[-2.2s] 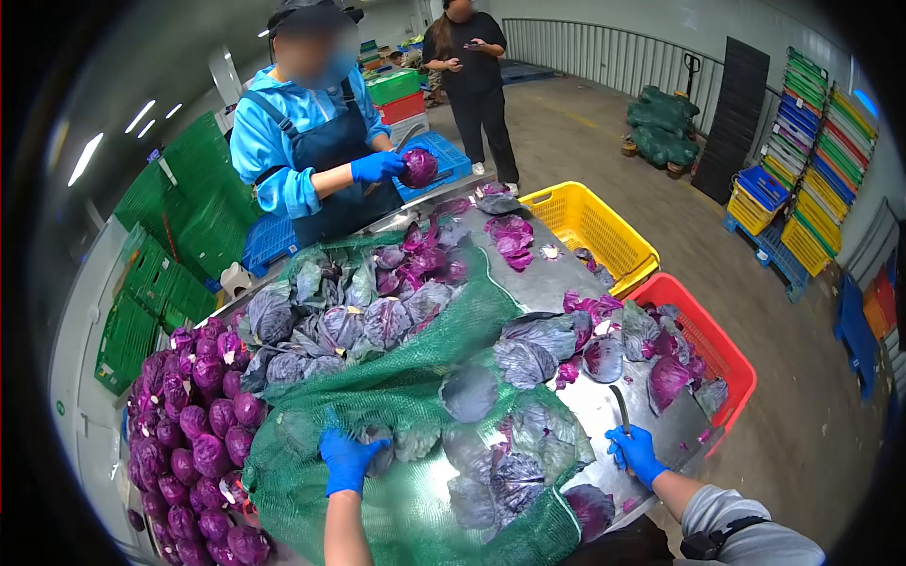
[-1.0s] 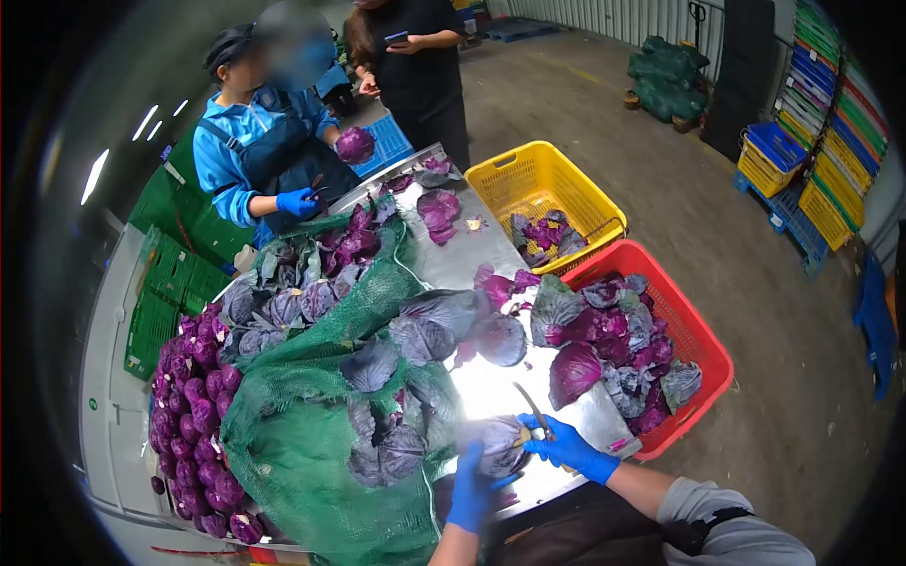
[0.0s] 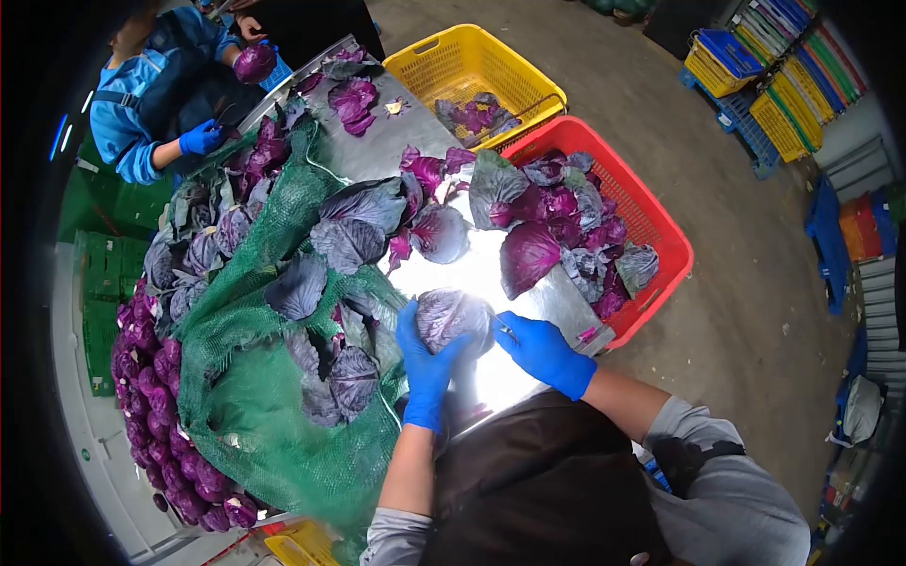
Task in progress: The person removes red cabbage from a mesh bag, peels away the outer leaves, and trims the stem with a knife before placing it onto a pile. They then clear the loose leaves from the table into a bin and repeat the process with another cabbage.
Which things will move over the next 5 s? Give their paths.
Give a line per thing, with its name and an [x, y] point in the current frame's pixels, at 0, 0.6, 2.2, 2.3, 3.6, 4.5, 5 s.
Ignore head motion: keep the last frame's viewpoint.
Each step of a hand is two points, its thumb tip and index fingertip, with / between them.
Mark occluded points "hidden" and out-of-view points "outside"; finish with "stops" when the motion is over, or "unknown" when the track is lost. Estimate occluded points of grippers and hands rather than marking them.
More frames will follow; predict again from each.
red cabbage: [452, 324] [463, 303] [485, 322] [486, 322] [488, 334] [475, 340] [460, 304]
curved knife: [503, 328] hidden [486, 300] [489, 298] [500, 280] [488, 307] hidden
left hand: [467, 340]/[415, 305] [480, 313]/[428, 279] [478, 304]/[486, 293] [524, 332]/[480, 294] [512, 373]/[458, 309] [492, 356]/[448, 319] [484, 314]/[448, 290]
right hand: [500, 330]/[501, 317] [505, 319]/[511, 310] [498, 326]/[484, 292] [498, 312]/[484, 291] [494, 291]/[494, 288] [492, 328]/[491, 311] [510, 307]/[516, 310]

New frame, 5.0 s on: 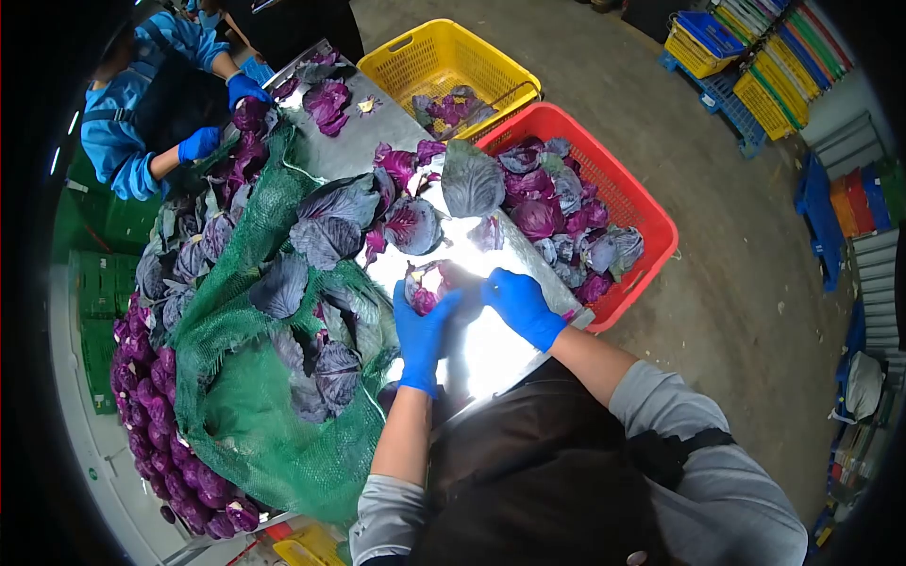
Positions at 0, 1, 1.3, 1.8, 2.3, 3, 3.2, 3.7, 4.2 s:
red cabbage: [433, 291] [452, 300] [461, 320] [441, 331] [454, 331] [456, 328] [460, 316] [457, 307] [465, 317]
left hand: [456, 299]/[422, 279] [483, 313]/[433, 283] [487, 331]/[446, 309] [466, 344]/[409, 310] [480, 354]/[428, 297] [469, 351]/[424, 299] [489, 334]/[432, 294] [486, 307]/[453, 281] [492, 339]/[430, 297]
right hand: [484, 292]/[491, 295] [453, 294]/[447, 282] [473, 271]/[473, 273] [453, 318]/[452, 297] [444, 316]/[441, 290] [499, 289]/[505, 254] [474, 321]/[474, 274] [477, 309]/[473, 271] [466, 282]/[465, 261]

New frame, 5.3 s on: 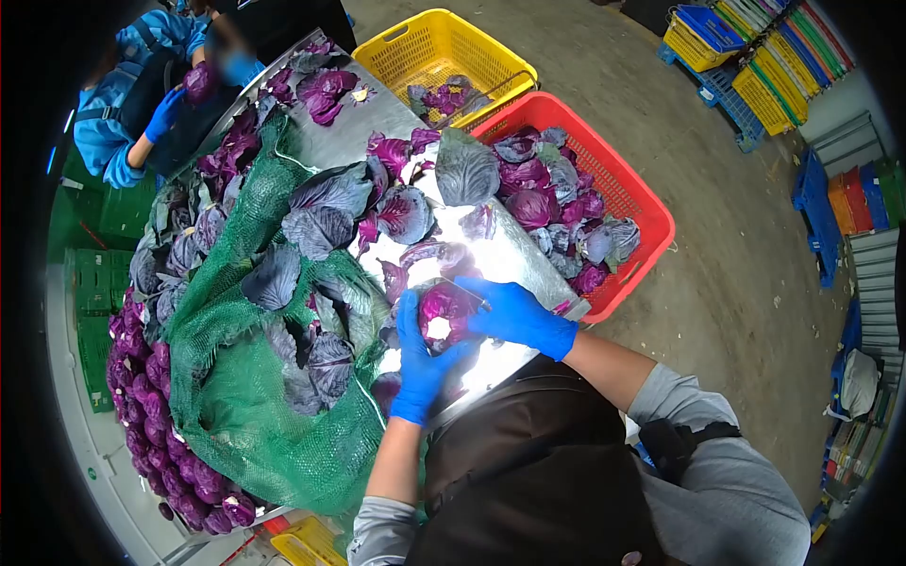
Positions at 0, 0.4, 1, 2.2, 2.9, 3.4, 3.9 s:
red cabbage: [444, 317] [423, 315] [436, 321] [416, 349] [411, 356] [374, 338] [275, 420]
curved knife: [473, 296] [498, 287] [481, 270] [504, 242] [426, 308] [457, 319] hidden
bunch of loose cabbage leaves: hidden hidden [515, 311] [515, 311] [515, 311] [458, 267] [467, 161]
left hand: [471, 346]/[414, 296] [424, 314]/[390, 295] [406, 313]/[406, 291] [428, 337]/[423, 317] [466, 348]/[451, 303] [413, 332]/[385, 310] [318, 399]/[302, 379]
right hand: [472, 326]/[461, 283] [497, 315]/[471, 275] [478, 302]/[468, 287] [512, 284]/[511, 261] [453, 345]/[411, 297] [444, 326]/[441, 329] [488, 176]/[488, 181]

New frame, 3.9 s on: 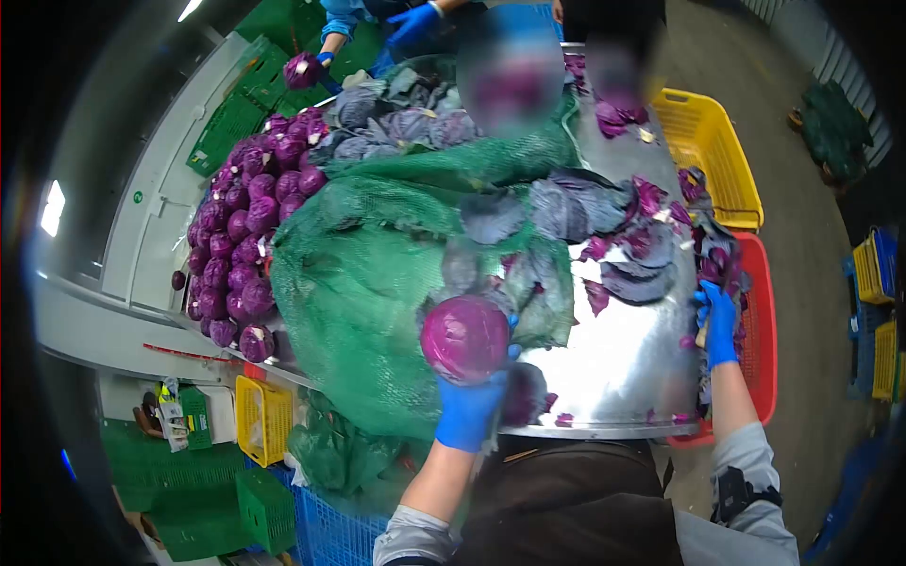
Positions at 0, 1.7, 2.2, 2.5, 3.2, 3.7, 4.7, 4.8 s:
red cabbage: [464, 340] [190, 256] [184, 287] [184, 287] [184, 287] [184, 287] hidden hidden
green mesh bag: [389, 304] [389, 304] [389, 304] [389, 304] [389, 304] [370, 297] [383, 293] [383, 293]
left hand: [492, 347]/[482, 318] [193, 275]/[198, 275] [203, 370]/[203, 370] [199, 364]/[206, 369] [345, 294]/[353, 300] [285, 275]/[288, 275] [360, 287]/[360, 242] [352, 291]/[351, 255]
right hand: [709, 284]/[704, 287] [615, 333]/[615, 333] [619, 328]/[627, 336] [644, 323]/[644, 329] [619, 320]/[613, 330] [608, 323]/[601, 331] [597, 322]/[593, 329] [595, 323]/[592, 329]

